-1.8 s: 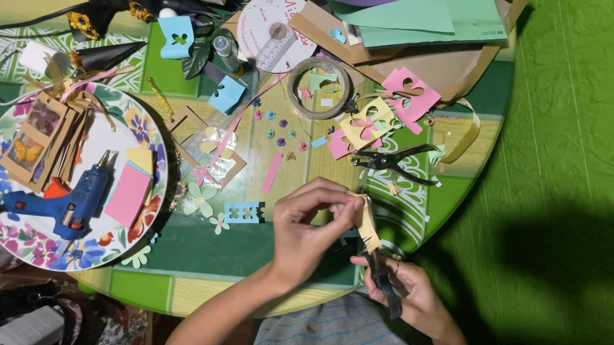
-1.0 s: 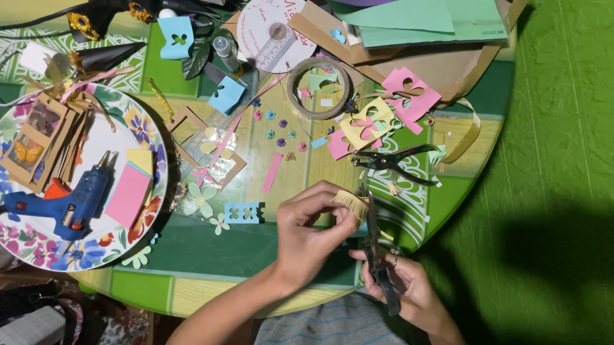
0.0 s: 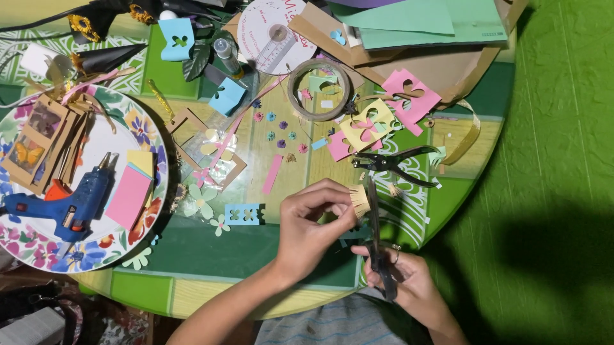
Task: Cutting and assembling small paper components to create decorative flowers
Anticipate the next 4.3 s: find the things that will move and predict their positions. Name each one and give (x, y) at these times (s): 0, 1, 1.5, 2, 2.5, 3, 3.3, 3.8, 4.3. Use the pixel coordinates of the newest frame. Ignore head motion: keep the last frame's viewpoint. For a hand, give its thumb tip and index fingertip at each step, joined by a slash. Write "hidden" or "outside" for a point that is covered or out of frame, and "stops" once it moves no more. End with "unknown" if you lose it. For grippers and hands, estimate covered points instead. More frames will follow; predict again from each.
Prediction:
black scissors: (377, 243) (404, 117) stops
yellow fringed paper strip: (359, 200) (341, 179) (330, 177) (318, 165) (318, 167) (322, 169) (317, 167) (324, 171) (323, 169)
left hand: (357, 209)/(360, 209) (333, 173)/(337, 171) (324, 168)/(317, 140) (325, 170)/(322, 165) (321, 167)/(323, 166) (326, 171)/(327, 168) (325, 172)/(323, 163) (326, 170)/(328, 167) (328, 174)/(329, 169)
right hand: (370, 275)/(362, 268) (344, 177)/(338, 169) (323, 163)/(320, 160) (323, 164)/(322, 157) (328, 170)/(327, 163) (333, 163)/(332, 161) (326, 165)/(321, 165) (333, 170)/(332, 166) (334, 169)/(330, 168)

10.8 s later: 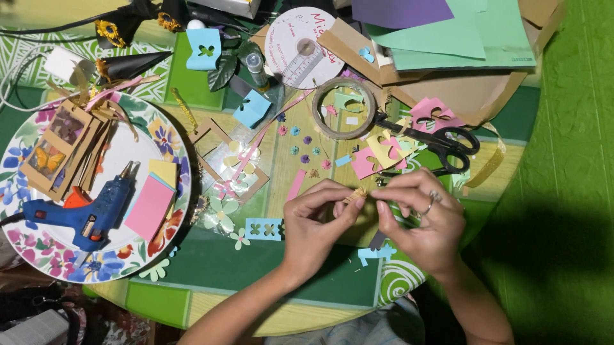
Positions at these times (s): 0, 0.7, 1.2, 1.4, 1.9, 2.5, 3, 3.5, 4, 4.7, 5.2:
left hand: (365, 202)/(365, 196) (372, 210)/(370, 205) (365, 203)/(365, 195) (366, 201)/(364, 192) (368, 203)/(369, 198) (371, 208)/(370, 202) (366, 204)/(366, 198) (371, 209)/(367, 197) (371, 214)/(369, 198) (368, 206)/(368, 199) (368, 201)/(368, 194)
right hand: (382, 201)/(373, 195) (374, 203)/(374, 199) (371, 197)/(371, 193) (370, 200)/(363, 198) (371, 202)/(369, 197) (374, 198)/(377, 197) (381, 203)/(375, 195) (374, 209)/(374, 202) (376, 201)/(376, 197) (375, 201)/(377, 196) (370, 196)/(370, 193)

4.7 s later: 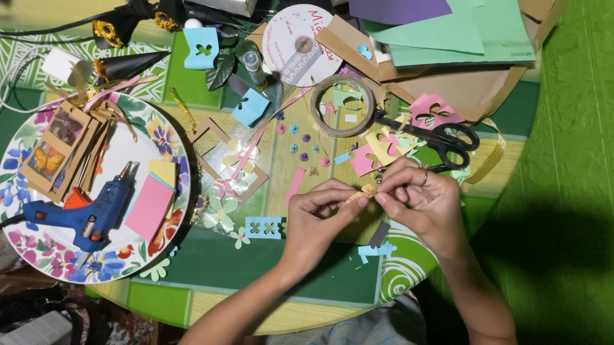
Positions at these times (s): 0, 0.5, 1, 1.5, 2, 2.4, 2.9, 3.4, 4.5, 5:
yellow fringed paper strip: (366, 192) (359, 190) (353, 195) (361, 193) (361, 190) (359, 190) (365, 194) (360, 189) (368, 193) (363, 193)
right hand: (374, 198)/(375, 193) (368, 193)/(369, 190) (371, 197)/(368, 188) (369, 198)/(369, 194) (368, 192)/(371, 190) (376, 201)/(374, 190) (374, 204)/(377, 199) (367, 197)/(367, 192) (372, 201)/(370, 194) (363, 202)/(366, 185)

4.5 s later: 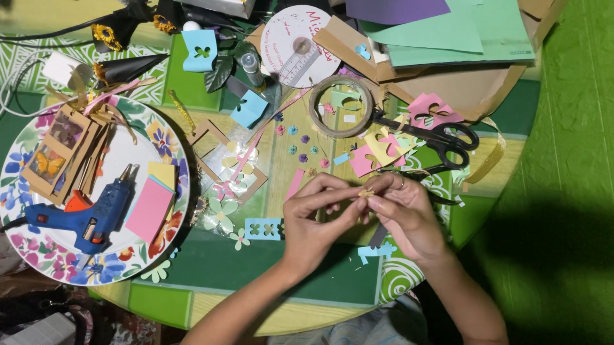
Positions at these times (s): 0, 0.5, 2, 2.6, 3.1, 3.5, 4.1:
yellow fringed paper strip: (366, 194) (360, 194) (341, 185) (346, 191) (347, 196) (347, 197) (345, 201)
yellow glue stick: (251, 67) (251, 67) (405, 202) (380, 200) (375, 203) (410, 181) (267, 66)
left hand: (366, 201)/(363, 189) (362, 199)/(361, 186) (340, 191)/(341, 180) (347, 202)/(352, 189) (350, 203)/(354, 194) (343, 201)/(348, 194) (343, 203)/(347, 198)
right hand: (370, 202)/(368, 194) (360, 203)/(363, 186) (396, 217)/(415, 202) (419, 218)/(396, 216) (413, 222)/(386, 222) (399, 199)/(420, 185) (271, 80)/(266, 56)

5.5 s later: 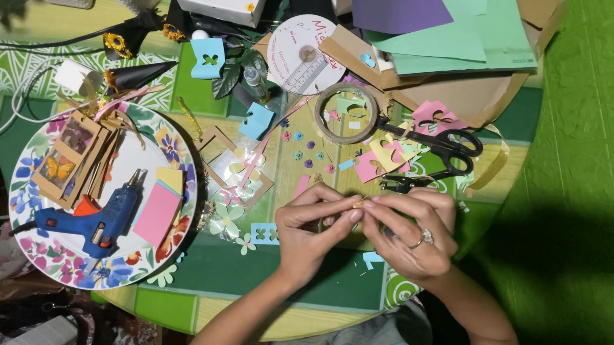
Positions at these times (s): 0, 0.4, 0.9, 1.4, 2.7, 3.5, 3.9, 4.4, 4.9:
yellow fringed paper strip: (358, 205) (364, 207) (366, 220) (364, 211) (366, 203) (365, 191) (364, 195) (316, 178) hidden
left hand: (359, 213)/(356, 194) (361, 217)/(359, 201) (367, 229)/(364, 216) (362, 215)/(356, 205) (364, 208)/(363, 194) (367, 205)/(364, 185) (357, 200)/(358, 190) (305, 185)/(315, 179) (293, 176)/(295, 175)
right hand: (361, 206)/(366, 200) (370, 210)/(370, 202) (371, 219)/(371, 220) (368, 222)/(358, 208) (377, 205)/(364, 204) (375, 196)/(368, 182) (378, 192)/(364, 177) (405, 194)/(396, 169) (406, 196)/(398, 173)

